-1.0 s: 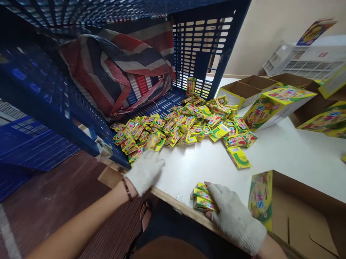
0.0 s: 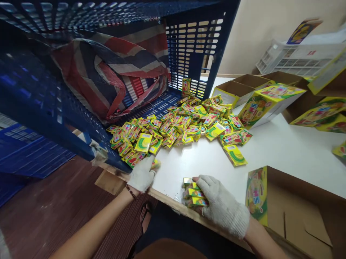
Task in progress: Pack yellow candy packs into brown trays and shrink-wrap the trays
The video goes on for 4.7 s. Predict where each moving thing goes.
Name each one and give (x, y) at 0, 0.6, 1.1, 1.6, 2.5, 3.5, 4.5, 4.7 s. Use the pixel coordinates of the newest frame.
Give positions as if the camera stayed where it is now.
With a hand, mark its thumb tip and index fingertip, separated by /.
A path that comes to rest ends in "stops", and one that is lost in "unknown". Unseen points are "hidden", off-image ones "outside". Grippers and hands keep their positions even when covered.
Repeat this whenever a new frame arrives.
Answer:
stack of yellow candy packs: (195, 193) (193, 184) (195, 185) (201, 184) (257, 215) (233, 193) (222, 190) (222, 191)
left hand: (154, 168)/(156, 160) (192, 163)/(193, 167) (194, 165)/(197, 172) (200, 202)/(195, 162) (249, 228)/(261, 185) (220, 222)/(226, 224) (221, 222)/(223, 225) (216, 224)/(222, 224)
right hand: (198, 198)/(192, 179) (194, 197)/(188, 173) (199, 196)/(192, 166) unknown

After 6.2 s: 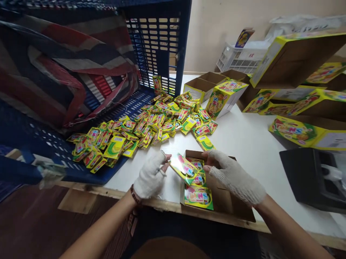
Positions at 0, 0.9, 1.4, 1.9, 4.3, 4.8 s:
yellow candy pack: (183, 167) (200, 170) (194, 173) stops
yellow candy pack: hidden (161, 134) (178, 145) (216, 168) hidden hidden
left hand: (172, 167)/(174, 154) (161, 140)/(157, 134) (173, 153)/(169, 144) (194, 167)/(207, 165) unknown
right hand: (201, 163)/(199, 158) (208, 167)/(204, 163) (201, 155)/(196, 159) (214, 149)/(207, 146) unknown

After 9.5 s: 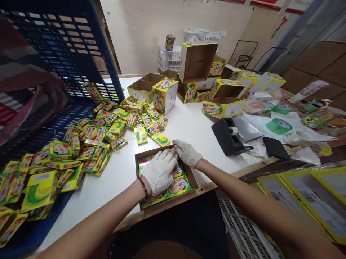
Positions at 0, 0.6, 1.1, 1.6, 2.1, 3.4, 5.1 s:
yellow candy pack: (141, 135) (141, 135) (141, 135) (142, 132) (134, 126) (158, 191) (154, 194)
yellow candy pack: (161, 140) (161, 140) (161, 140) (158, 138) (162, 129) (178, 182) (179, 185)
left hand: (172, 170)/(176, 157) (180, 176)/(179, 159) (182, 182)/(181, 162) (149, 133)/(142, 130) (132, 125)/(137, 124) (157, 210)/(158, 204) (126, 152)/(127, 146)
right hand: (176, 145)/(170, 141) (177, 146)/(172, 146) (178, 147)/(172, 147) (154, 139)/(158, 133) (164, 127)/(163, 116) (180, 180)/(176, 181) (185, 180)/(177, 178)

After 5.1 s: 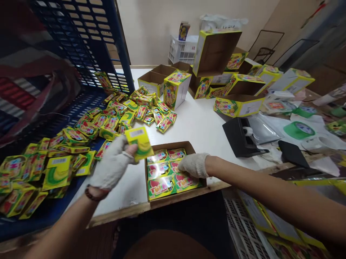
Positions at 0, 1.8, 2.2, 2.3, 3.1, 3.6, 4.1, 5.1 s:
yellow candy pack: (139, 142) (180, 164) (181, 164) (181, 164) (181, 164) (181, 164) hidden hidden
yellow candy pack: hidden (158, 147) (165, 150) (168, 153) (164, 166) (164, 167) (165, 167) hidden
left hand: (138, 143)/(138, 137) (151, 160)/(157, 140) (158, 163)/(163, 144) (158, 163)/(165, 144) (163, 173)/(164, 170) (159, 166)/(159, 165) (164, 172)/(162, 165) (178, 155)/(180, 146)
right hand: (193, 176)/(185, 173) (173, 162)/(173, 159) (174, 161)/(169, 156) (173, 154)/(169, 152) (178, 164)/(178, 160) (179, 147)/(176, 147) (177, 152)/(173, 147) (193, 152)/(190, 150)

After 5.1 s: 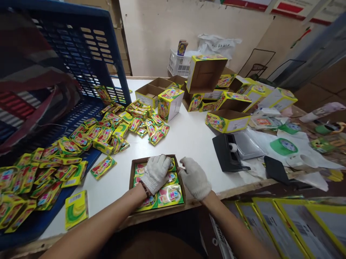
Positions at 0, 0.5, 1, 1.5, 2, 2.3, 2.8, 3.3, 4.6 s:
yellow candy pack: hidden hidden (161, 161) (152, 171) (148, 168) stops
yellow candy pack: hidden hidden hidden hidden hidden (172, 196) (145, 190) (152, 216) (144, 185)
yellow candy pack: hidden hidden hidden hidden (165, 175) (166, 167) (192, 174) hidden (191, 180)
left hand: (166, 170)/(169, 161) (167, 166)/(171, 162) (159, 165)/(158, 149) (153, 178)/(152, 166) (161, 188)/(160, 192) (170, 195)/(171, 191) (142, 181)/(148, 182) (134, 221)/(144, 216) (142, 181)/(146, 181)
right hand: (180, 169)/(177, 165) (168, 189)/(166, 189) (171, 185)/(168, 185) (172, 175)/(168, 171) (172, 176)/(166, 170) (169, 165)/(168, 162) (199, 167)/(196, 166) (175, 192)/(171, 190) (197, 190)/(198, 179)

